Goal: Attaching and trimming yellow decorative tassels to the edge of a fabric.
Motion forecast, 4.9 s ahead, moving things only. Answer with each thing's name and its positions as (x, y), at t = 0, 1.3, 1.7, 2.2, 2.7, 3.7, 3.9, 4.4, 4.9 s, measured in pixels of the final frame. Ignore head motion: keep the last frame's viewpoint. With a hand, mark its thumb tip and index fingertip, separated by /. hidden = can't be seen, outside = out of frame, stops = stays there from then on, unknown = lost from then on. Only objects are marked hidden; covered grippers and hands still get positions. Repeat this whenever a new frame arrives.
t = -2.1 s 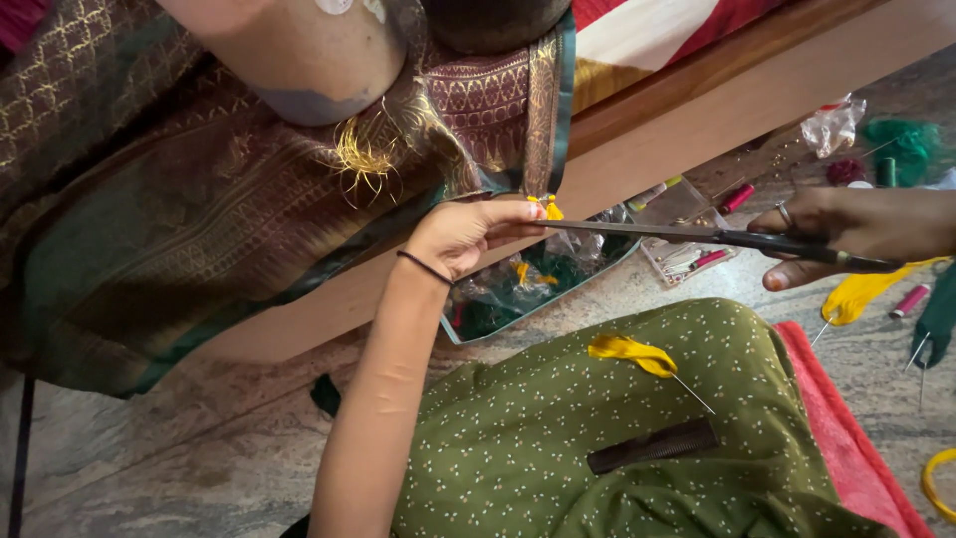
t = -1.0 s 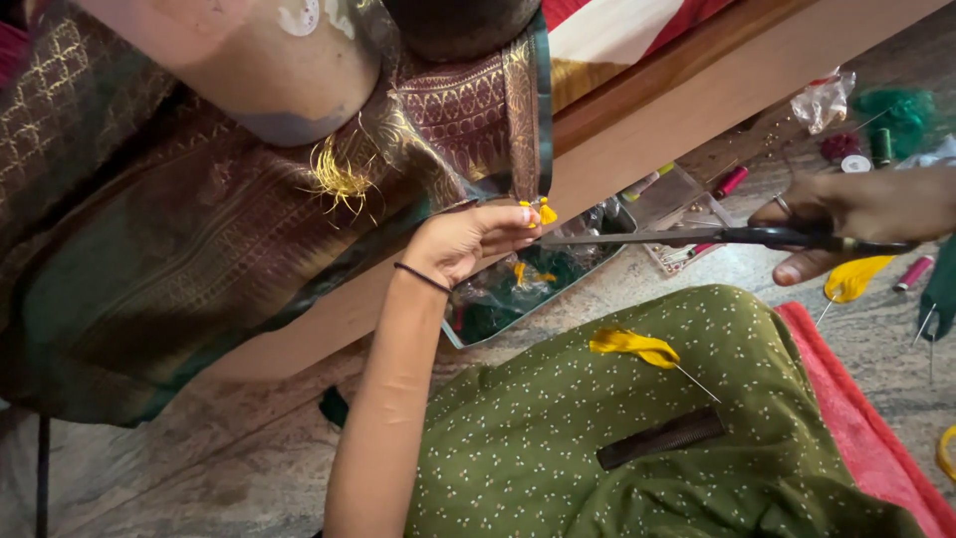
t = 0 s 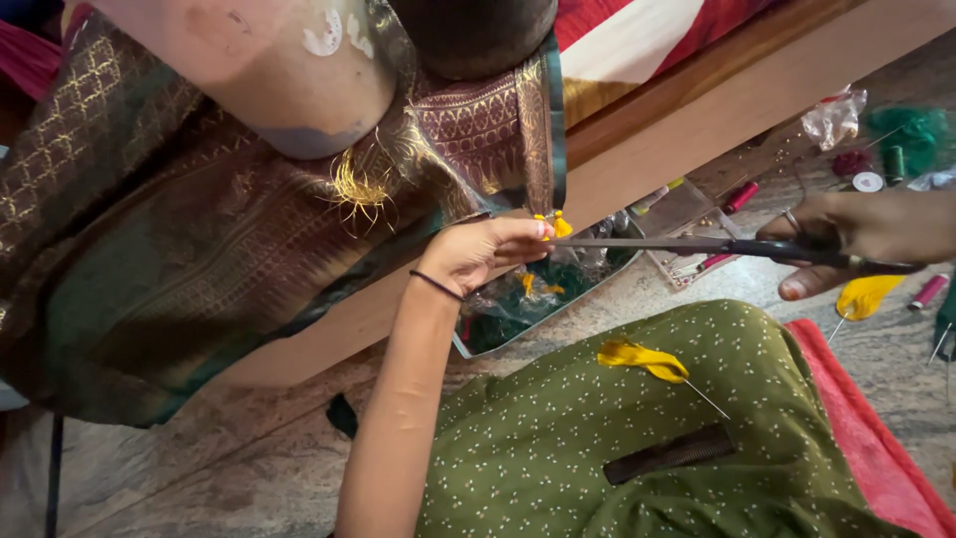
black-handled scissors: (744, 247) hidden hidden hidden (687, 536) (687, 536) (687, 536) (701, 536) (737, 436)
yellow thread bundle with needle: (644, 359) (644, 359) (644, 359) (644, 359) (644, 359) (644, 359) (619, 370) (641, 366) (641, 366)
maroon and green brocade sari with tassels: (291, 221) (260, 235) (259, 234) (243, 241) (246, 245) (265, 246) (263, 245) (295, 240) (280, 243)
left hand: (537, 228)/(546, 229) (473, 223)/(512, 213) (518, 231)/(534, 225) (553, 237)/(556, 226) (515, 226)/(541, 220) (537, 220)/(554, 216) (547, 217)/(564, 216) (560, 210)/(572, 208) (537, 229)/(543, 217)

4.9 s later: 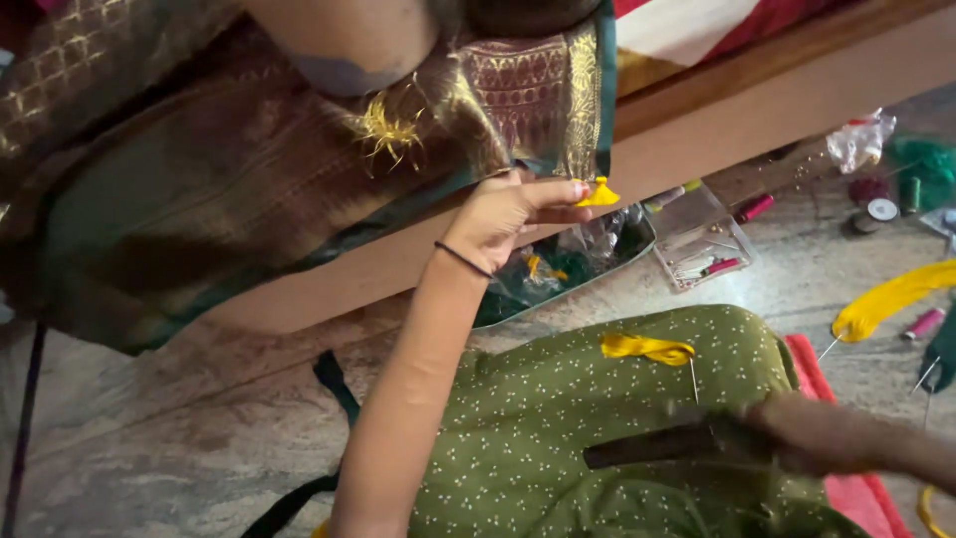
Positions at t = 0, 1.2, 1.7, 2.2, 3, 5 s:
black-handled scissors: (732, 429) (757, 237) (756, 229) (763, 234) (763, 235) hidden
maroon and green brocade sari with tassels: (314, 164) (313, 162) (313, 161) (313, 161) (312, 164) (279, 176)
left hand: (575, 187)/(579, 180) (564, 184)/(569, 184) (567, 182)/(573, 183) (567, 184)/(574, 187) (567, 191)/(571, 195) (562, 207)/(571, 203)
right hand: (768, 453)/(757, 444) (797, 294)/(811, 261) (794, 293)/(822, 261) (798, 296)/(816, 260) (807, 296)/(835, 263) (765, 520)/(767, 490)

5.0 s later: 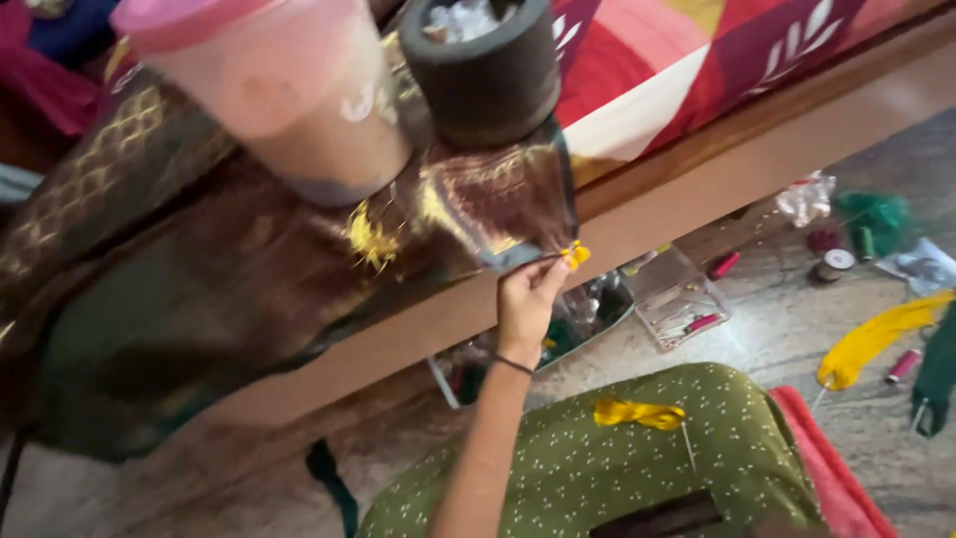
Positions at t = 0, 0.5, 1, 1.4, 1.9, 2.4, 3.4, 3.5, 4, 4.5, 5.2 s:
yellow thread bundle with needle: (639, 414) (639, 414) (639, 414) (639, 414) (644, 407) (631, 378) (582, 268) (588, 248) (586, 246) (563, 229) (591, 233)
maroon and green brocade sari with tassels: (306, 262) (295, 266) (312, 253) (292, 254) (318, 251) (325, 248) (320, 245) (318, 245) (318, 242) (323, 237) (321, 248)
left hand: (563, 267)/(570, 262) (548, 266)/(548, 262) (564, 266)/(566, 262) (554, 268)/(555, 261) (553, 260)/(559, 255) (557, 257)/(560, 257) (559, 251)/(566, 249) (556, 248)/(563, 243) (567, 237)/(568, 230) (558, 236)/(555, 223) (580, 244)/(588, 243)
right hand: outside/(799, 527) (692, 486)/(696, 490) (606, 257)/(602, 228) (591, 278)/(600, 257) (689, 454)/(692, 450) (586, 276)/(582, 267) (604, 282)/(618, 253) (622, 266)/(636, 240) (583, 219)/(584, 203) (573, 211)/(574, 202) (587, 221)/(577, 217)

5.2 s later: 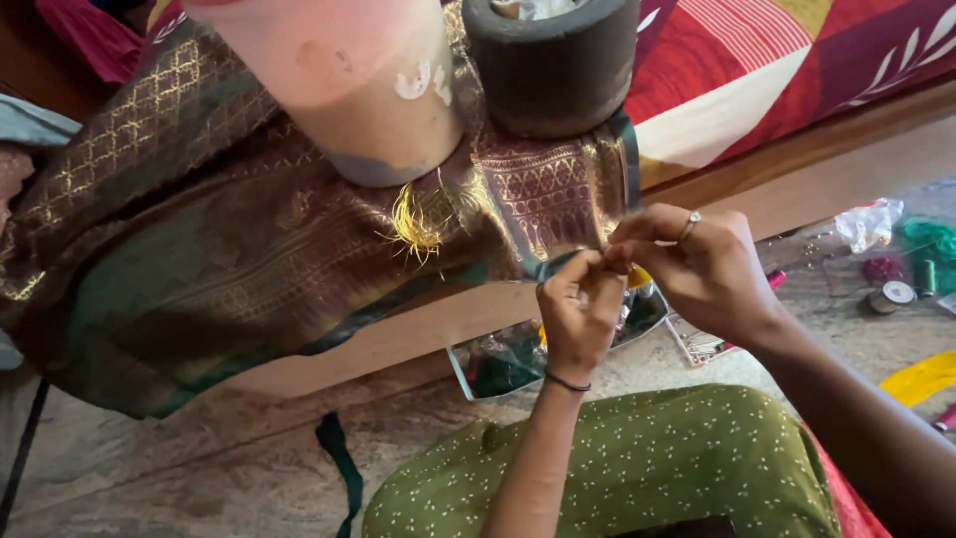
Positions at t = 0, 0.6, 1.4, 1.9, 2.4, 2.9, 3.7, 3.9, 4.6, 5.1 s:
yellow thread bundle with needle: (638, 276) (627, 299) (640, 224) (623, 332) (607, 299) (609, 283) (600, 310) (598, 315) (595, 306) (602, 305)
dark brown comb: (680, 531) (680, 531) (680, 531) (680, 531) (680, 531) (680, 531) (678, 468) (695, 348) (667, 335) (734, 329)
left hand: (615, 269)/(624, 268) (600, 278)/(619, 271) (605, 286)/(608, 262) (603, 287)/(587, 285) (590, 293)/(578, 309) (590, 290)/(598, 283) (584, 271)/(601, 279) (583, 271)/(599, 277) (578, 264)/(591, 268) (590, 273)/(601, 275)
right hand: (628, 248)/(617, 243) (625, 225)/(623, 231) (669, 111)/(665, 112) (644, 404)/(640, 402) (615, 292)/(603, 298) (605, 294)/(589, 294) (680, 474)/(655, 451) (703, 362)/(655, 332) (676, 335)/(644, 312) (654, 283)/(636, 283)

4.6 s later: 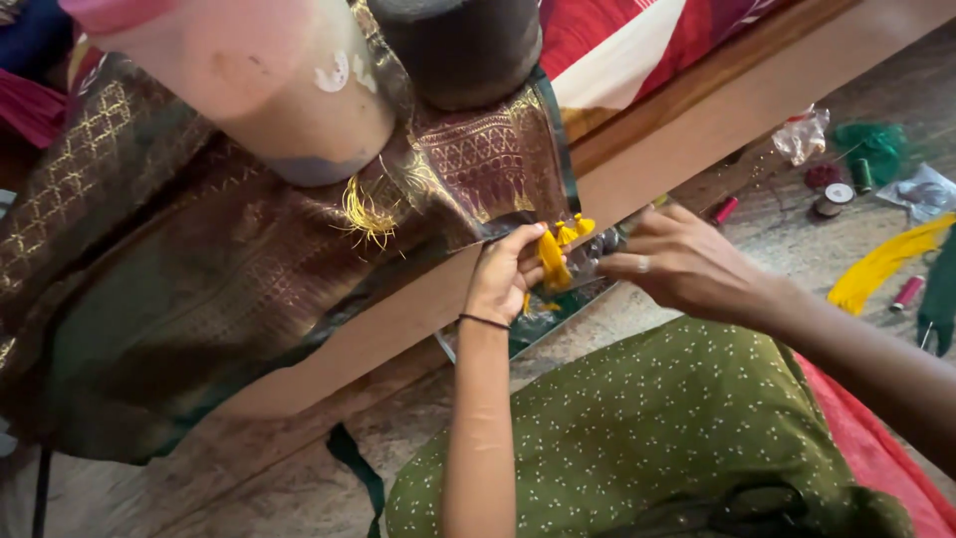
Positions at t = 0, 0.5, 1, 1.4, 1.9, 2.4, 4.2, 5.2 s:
yellow thread bundle with needle: (553, 260) (558, 258) (559, 263) (561, 261) (556, 270) (569, 266) (581, 246) (574, 245)
dark brown comb: (612, 269) (672, 249) (673, 253) (666, 255) (677, 398) (654, 476) stops
maroon and green brocade sari with tassels: (302, 251) (301, 246) (300, 248) (296, 250) (297, 253) (300, 247) (313, 239) (326, 240)
left hand: (534, 225)/(548, 227) (547, 231)/(558, 231) (545, 232)/(557, 230) (547, 232)/(562, 239) (547, 240)/(566, 245) (560, 258)/(560, 254) (567, 219)/(571, 226) (570, 219)/(567, 230)
right hand: (635, 273)/(601, 257) (606, 228)/(591, 232) (607, 245)/(603, 252) (611, 251)/(594, 250) (646, 369)/(644, 381) (554, 234)/(548, 245) (645, 395)/(614, 363) (510, 421)/(492, 414)

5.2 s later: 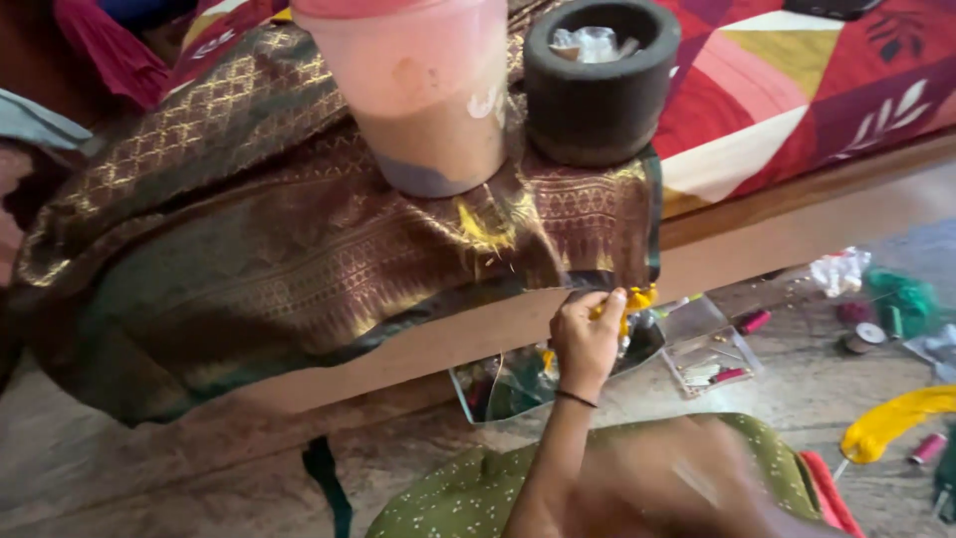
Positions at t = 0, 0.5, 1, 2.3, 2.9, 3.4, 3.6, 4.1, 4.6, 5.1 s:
yellow thread bundle with needle: (615, 312) (612, 315) (605, 316) (614, 323) (612, 341) (601, 332) (603, 337) (607, 340) (593, 335) (593, 337)
left hand: (619, 288)/(611, 297) (611, 286)/(603, 295) (604, 287)/(596, 295) (611, 298)/(608, 299) (610, 314)/(622, 323) (615, 316)/(617, 321) (611, 319)/(609, 318) stops

